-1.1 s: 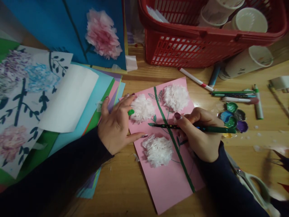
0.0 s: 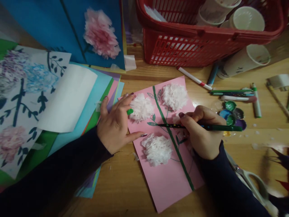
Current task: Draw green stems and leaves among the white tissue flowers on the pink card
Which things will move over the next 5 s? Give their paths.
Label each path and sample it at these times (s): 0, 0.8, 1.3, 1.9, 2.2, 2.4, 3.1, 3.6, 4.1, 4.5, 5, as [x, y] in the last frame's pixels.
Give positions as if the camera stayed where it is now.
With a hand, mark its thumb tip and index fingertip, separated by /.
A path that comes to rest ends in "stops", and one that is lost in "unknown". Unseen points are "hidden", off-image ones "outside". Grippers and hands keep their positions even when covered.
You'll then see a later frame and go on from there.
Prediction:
green brush pen: [200, 127] [197, 126] [196, 126] [193, 126] [191, 126] [190, 126] [191, 126] [192, 127] [192, 126] [193, 127] [203, 129]
right hand: [180, 115]/[195, 130] [179, 115]/[193, 129] [177, 114]/[191, 130] [175, 114]/[188, 130] [174, 115]/[187, 129] [174, 115]/[187, 129] [176, 115]/[188, 129] [176, 115]/[190, 131] [177, 114]/[191, 129] [178, 114]/[193, 130] [189, 113]/[204, 132]

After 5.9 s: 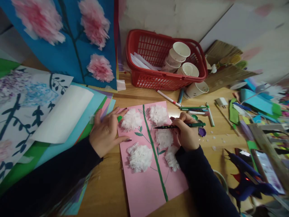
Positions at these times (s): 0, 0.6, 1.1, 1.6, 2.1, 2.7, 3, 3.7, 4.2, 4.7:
green brush pen: [179, 126] [174, 123] [173, 123] [175, 123] [175, 123] [177, 125] stops
left hand: [130, 134]/[126, 115] [131, 135]/[126, 116] [131, 135]/[125, 118] [132, 135]/[124, 121] stops
right hand: [171, 118]/[182, 126] [168, 115]/[176, 124] [168, 115]/[176, 125] [168, 115]/[176, 125] [169, 115]/[176, 125] stops

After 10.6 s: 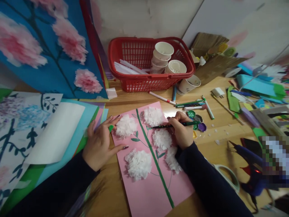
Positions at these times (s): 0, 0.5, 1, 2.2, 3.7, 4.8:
green brush pen: [175, 125] [174, 126] [176, 117] [156, 111] stops
pink card with white tissue flowers: [153, 157] [151, 157] [150, 160] [142, 173] [141, 170] [141, 170]
green pen cap: [111, 128] [112, 128] [114, 127] [117, 127] [117, 128] [115, 128]
left hand: [126, 142]/[119, 129] [127, 142]/[119, 129] [126, 141]/[119, 122] [121, 145]/[121, 125] [127, 145]/[122, 126] [128, 145]/[121, 127]
right hand: [168, 119]/[177, 126] [167, 120]/[177, 126] [167, 108]/[179, 118] [140, 110]/[150, 111] [142, 112]/[153, 115] [145, 115]/[153, 116]

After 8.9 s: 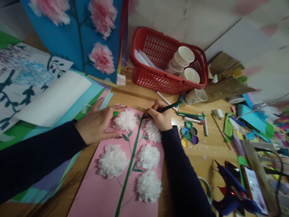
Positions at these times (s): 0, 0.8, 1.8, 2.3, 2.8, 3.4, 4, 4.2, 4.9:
green brush pen: [160, 111] [160, 111] [166, 108] [186, 121] [166, 127] [159, 131] [159, 132] stops
pink card with white tissue flowers: [128, 161] [128, 161] [128, 161] [138, 168] [138, 172] [138, 164] stops
green pen cap: [115, 113] [115, 113] [116, 114] [118, 119] [111, 135] [107, 135] stops
left hand: [122, 134]/[122, 113] [123, 136]/[122, 113] [122, 132]/[124, 110] [123, 132]/[119, 117] [118, 146]/[111, 134] [116, 141]/[110, 133] [116, 140]/[110, 133] [116, 141]/[110, 133] [116, 142]/[109, 135]
right hand: [149, 109]/[157, 113] [149, 110]/[156, 114] [154, 97]/[161, 108] [171, 102]/[175, 114] [150, 113]/[157, 123] [147, 120]/[152, 130] [146, 121]/[152, 131] stops

